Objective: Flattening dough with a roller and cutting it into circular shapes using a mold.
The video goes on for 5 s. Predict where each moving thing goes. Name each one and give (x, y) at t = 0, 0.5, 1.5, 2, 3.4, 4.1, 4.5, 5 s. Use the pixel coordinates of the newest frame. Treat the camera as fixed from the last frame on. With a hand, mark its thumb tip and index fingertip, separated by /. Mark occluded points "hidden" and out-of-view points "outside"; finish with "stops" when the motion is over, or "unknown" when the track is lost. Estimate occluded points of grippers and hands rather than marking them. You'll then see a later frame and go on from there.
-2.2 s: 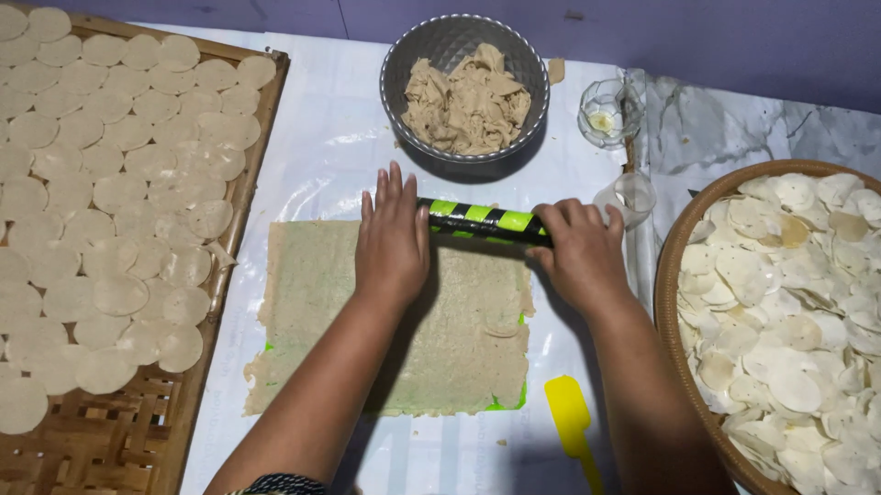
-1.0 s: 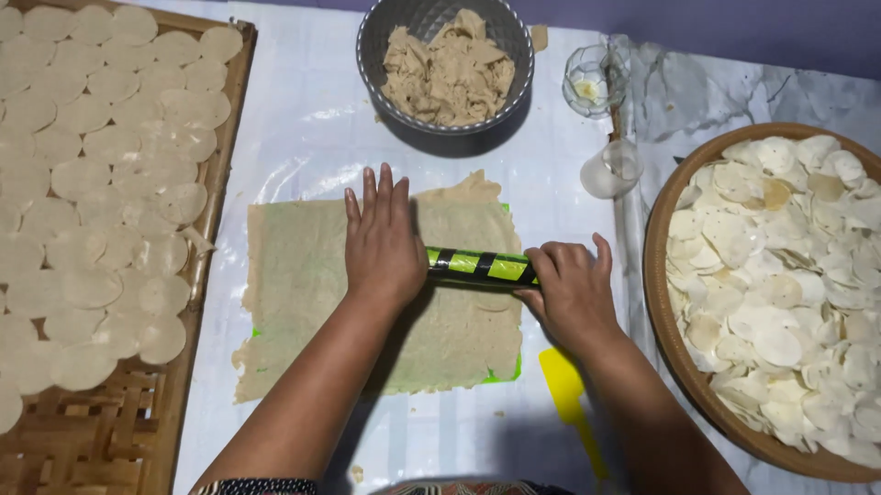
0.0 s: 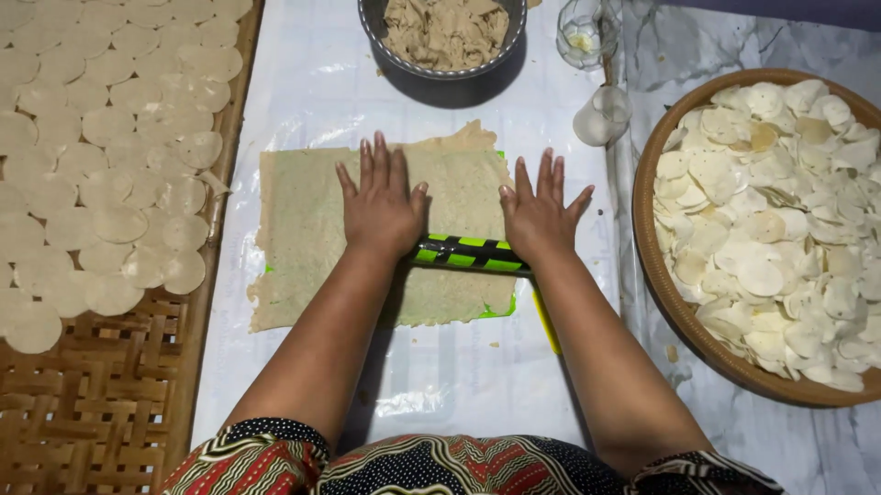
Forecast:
green and black striped rolling pin: (463, 254) (457, 300) (453, 278) (451, 330) (449, 299) (453, 282) (432, 299) (429, 246)
left hand: (423, 182)/(398, 151) (410, 267)/(402, 225) (420, 288)/(408, 256) (412, 326)/(411, 279) (411, 308)/(399, 257) (425, 291)/(418, 246) (396, 306)/(398, 274) (399, 198)/(386, 170)
right hand: (505, 184)/(520, 162) (492, 264)/(503, 229) (497, 282)/(504, 245) (495, 317)/(522, 279) (483, 318)/(506, 275) (487, 292)/(498, 248) (491, 319)/(475, 278) (455, 203)/(476, 172)

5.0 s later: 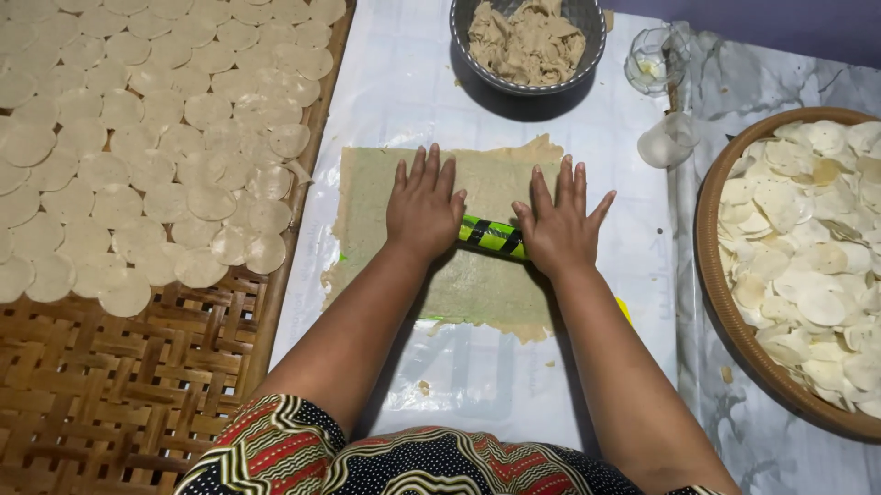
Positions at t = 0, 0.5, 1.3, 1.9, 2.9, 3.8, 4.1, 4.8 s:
green and black striped rolling pin: (490, 237) (483, 284) (651, 259) stops
translucent plastic cup mold: (666, 140) (666, 140) (666, 140) (636, 155) (579, 288) (571, 287) (567, 284) (545, 304)
left hand: (465, 189)/(451, 162) (444, 305)/(436, 254) (462, 337)/(456, 291) (465, 331)/(454, 284) (372, 293)/(353, 262) (350, 302)/(334, 266) (354, 302)/(339, 266) (357, 297)/(343, 265)
right hand: (517, 197)/(537, 171) (528, 311)/(522, 266) (668, 166)/(692, 127) (639, 177)/(640, 178) (596, 307)/(583, 302) (548, 284)/(566, 268) (546, 280)/(564, 265) (534, 317)/(533, 273)

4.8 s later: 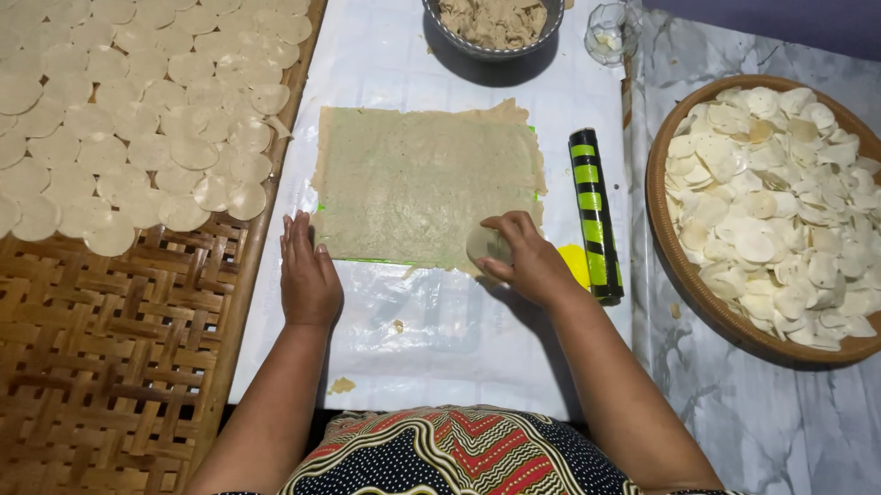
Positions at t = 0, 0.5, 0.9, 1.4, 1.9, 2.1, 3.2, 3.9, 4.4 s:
translucent plastic cup mold: (491, 245) (480, 244) (475, 240) (474, 241) (438, 247) (431, 244) (399, 249) (392, 240) (389, 240)
left hand: (319, 247)/(305, 216) (319, 248)/(307, 218) (315, 248)/(305, 216) (316, 252)/(309, 220) (318, 254)/(311, 223) (318, 254)/(312, 223) (317, 253)/(312, 223) (302, 256)/(285, 221) (308, 265)/(301, 229)
right hand: (485, 264)/(484, 225) (469, 257)/(470, 225) (456, 254)/(465, 229) (462, 250)/(469, 221) (434, 264)/(433, 228) (421, 257)/(424, 228) (397, 269)/(393, 231) (373, 259)/(380, 236) (381, 253)/(381, 226)

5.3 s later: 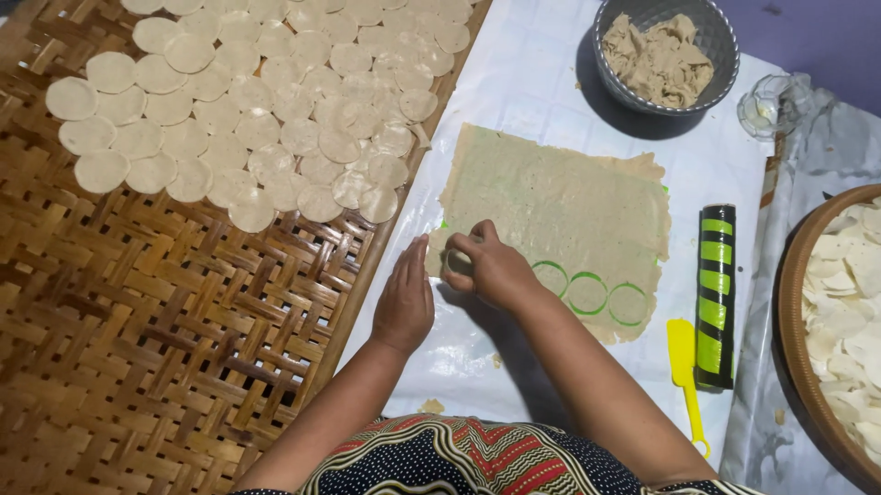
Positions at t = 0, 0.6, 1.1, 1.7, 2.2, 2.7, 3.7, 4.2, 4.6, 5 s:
translucent plastic cup mold: (461, 258) (473, 225) (466, 223) (483, 211) (508, 234) (506, 233) (550, 242) (548, 238) (599, 243) (593, 250)
right hand: (444, 273)/(452, 251) (462, 234)/(466, 206) (452, 234)/(458, 211) (471, 211)/(481, 185) (496, 236)/(503, 216) (490, 233)/(500, 219) (534, 240)/(546, 224) (536, 237)/(547, 222) (591, 238)/(598, 221) (581, 246)/(591, 233)

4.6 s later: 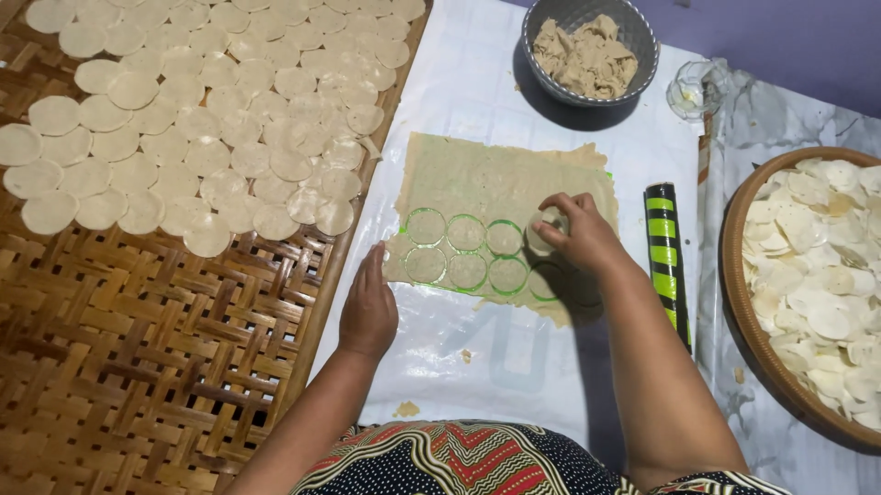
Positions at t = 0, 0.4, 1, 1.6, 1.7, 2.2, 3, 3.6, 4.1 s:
translucent plastic cup mold: (546, 230) (543, 237) (549, 235) (587, 247) (585, 249) (584, 251) (597, 218) (596, 214) (562, 207)
right hand: (539, 226)/(544, 209) (531, 234)/(541, 222) (547, 225)/(549, 209) (577, 244)/(583, 230) (575, 246)/(583, 231) (573, 244)/(582, 234) (588, 210)/(597, 200) (591, 203)/(600, 199) (552, 201)/(557, 189)

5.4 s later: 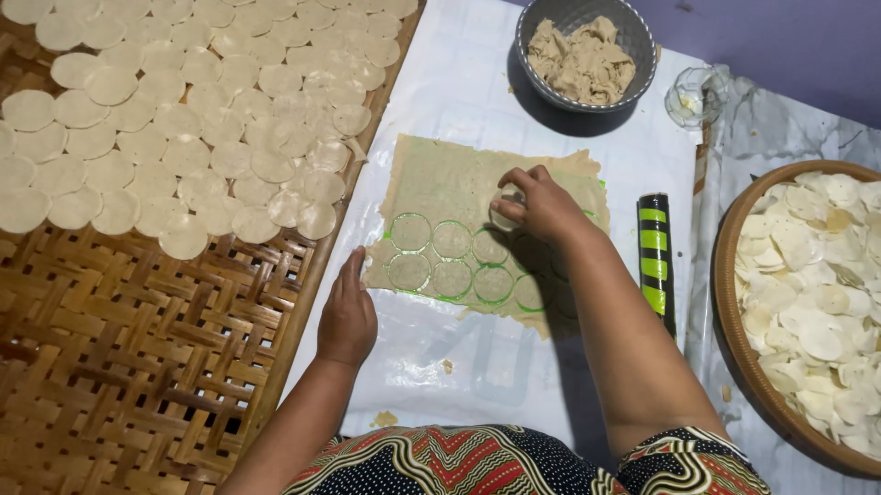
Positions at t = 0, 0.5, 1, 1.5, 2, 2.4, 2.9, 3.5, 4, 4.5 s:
translucent plastic cup mold: (509, 208) (503, 211) (503, 210) (471, 199) (464, 203) (463, 201) (425, 192) (422, 198) (421, 156) (415, 157)
right hand: (496, 205)/(504, 188) (489, 208)/(500, 197) (488, 207)/(501, 197) (459, 198)/(466, 181) (447, 205)/(461, 192) (449, 199)/(462, 186) (411, 189)/(422, 175) (410, 202)/(418, 188) (406, 146)/(419, 134) (401, 160)/(413, 147)

